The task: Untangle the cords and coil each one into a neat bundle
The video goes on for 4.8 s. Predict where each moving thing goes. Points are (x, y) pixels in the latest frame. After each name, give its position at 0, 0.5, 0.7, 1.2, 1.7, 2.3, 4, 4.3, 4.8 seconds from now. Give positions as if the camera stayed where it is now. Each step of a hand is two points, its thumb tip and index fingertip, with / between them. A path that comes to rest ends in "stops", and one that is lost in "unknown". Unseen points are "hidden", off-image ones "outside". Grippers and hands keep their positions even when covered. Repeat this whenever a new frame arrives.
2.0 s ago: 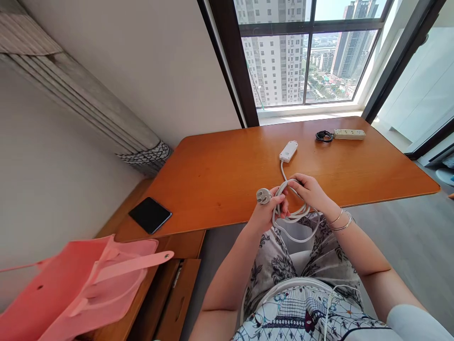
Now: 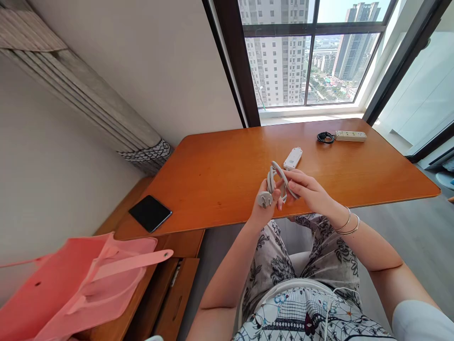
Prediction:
white power strip with white cord: (282, 177) (280, 173) (278, 172) (281, 178) (278, 176) (276, 181) (281, 223) (281, 218) (288, 182)
left hand: (284, 190)/(276, 188) (272, 187)/(271, 189) (272, 187)/(268, 188) (271, 205)/(270, 203) (249, 192)/(252, 201) (241, 199)/(247, 209) (288, 211)/(292, 210) (285, 202)/(287, 198) (287, 196)/(291, 187)
right hand: (286, 182)/(273, 173) (275, 206)/(263, 197) (279, 208)/(271, 198) (291, 172)/(276, 181) (293, 171)/(280, 182) (282, 179)/(281, 180) (292, 210)/(274, 195) (294, 197)/(285, 174) (289, 176)/(286, 178)

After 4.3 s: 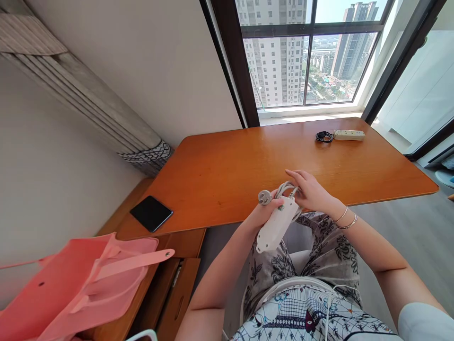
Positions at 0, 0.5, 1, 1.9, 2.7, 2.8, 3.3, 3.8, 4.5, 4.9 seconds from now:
white power strip with white cord: (281, 216) (287, 181) (291, 196) (287, 190) stops
left hand: (285, 200)/(286, 196) (287, 195)/(290, 186) (282, 190)/(284, 186) (279, 187)/(278, 188) (276, 196)/(276, 194) (277, 195)/(275, 194) (278, 194)/(277, 195) (276, 190)/(277, 192) (275, 199)/(277, 194) (274, 187)/(272, 177)
right hand: (294, 196)/(285, 173) (289, 175)/(285, 177) (288, 175)/(288, 182) (275, 202)/(280, 190) (283, 191)/(281, 189) (283, 190)/(283, 190) (282, 187)/(278, 182) (286, 191)/(279, 176) (281, 196)/(285, 189) (281, 198)/(282, 192)

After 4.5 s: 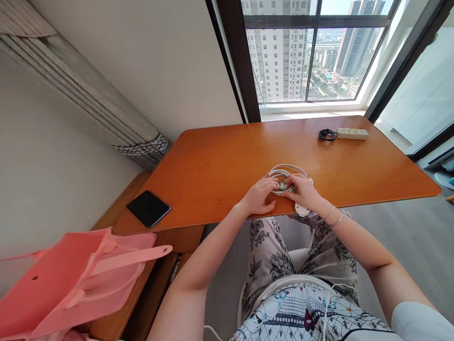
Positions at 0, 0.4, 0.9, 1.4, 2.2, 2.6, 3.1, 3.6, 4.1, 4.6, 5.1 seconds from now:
white power strip with white cord: (287, 186) (286, 188) (292, 192) (296, 191) (297, 186) (295, 185) (291, 188) (285, 183) stops
left hand: (276, 198)/(278, 193) (274, 185)/(272, 175) (272, 179)/(274, 177) (277, 176)/(275, 170) (283, 167)/(277, 165) (278, 164)/(277, 168) (275, 166)/(276, 165) (278, 165)/(277, 165) (281, 171)/(279, 173) (283, 172)/(280, 173) (289, 185)/(275, 167)
right hand: (282, 194)/(286, 188) (282, 197)/(283, 191) (288, 180)/(285, 177) (289, 175)/(288, 167) (287, 168)/(286, 161) (303, 165)/(297, 160) (304, 201)/(293, 192) (288, 208)/(288, 192) (280, 203)/(283, 179) (282, 207)/(282, 184) (281, 207)/(285, 185)

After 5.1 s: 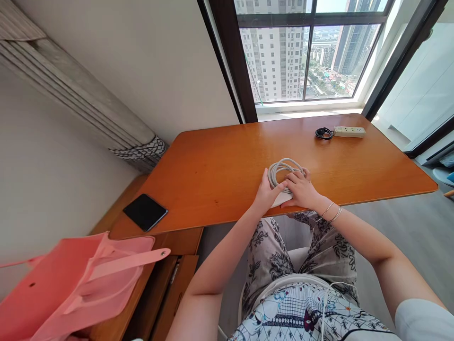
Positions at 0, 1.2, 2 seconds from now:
white power strip with white cord: (283, 182) (290, 187) (291, 188)
left hand: (286, 185)/(272, 168) (284, 206)/(286, 191) (287, 202)/(284, 199)
right hand: (279, 207)/(283, 185) (296, 209)/(292, 178) (298, 197)/(297, 190)

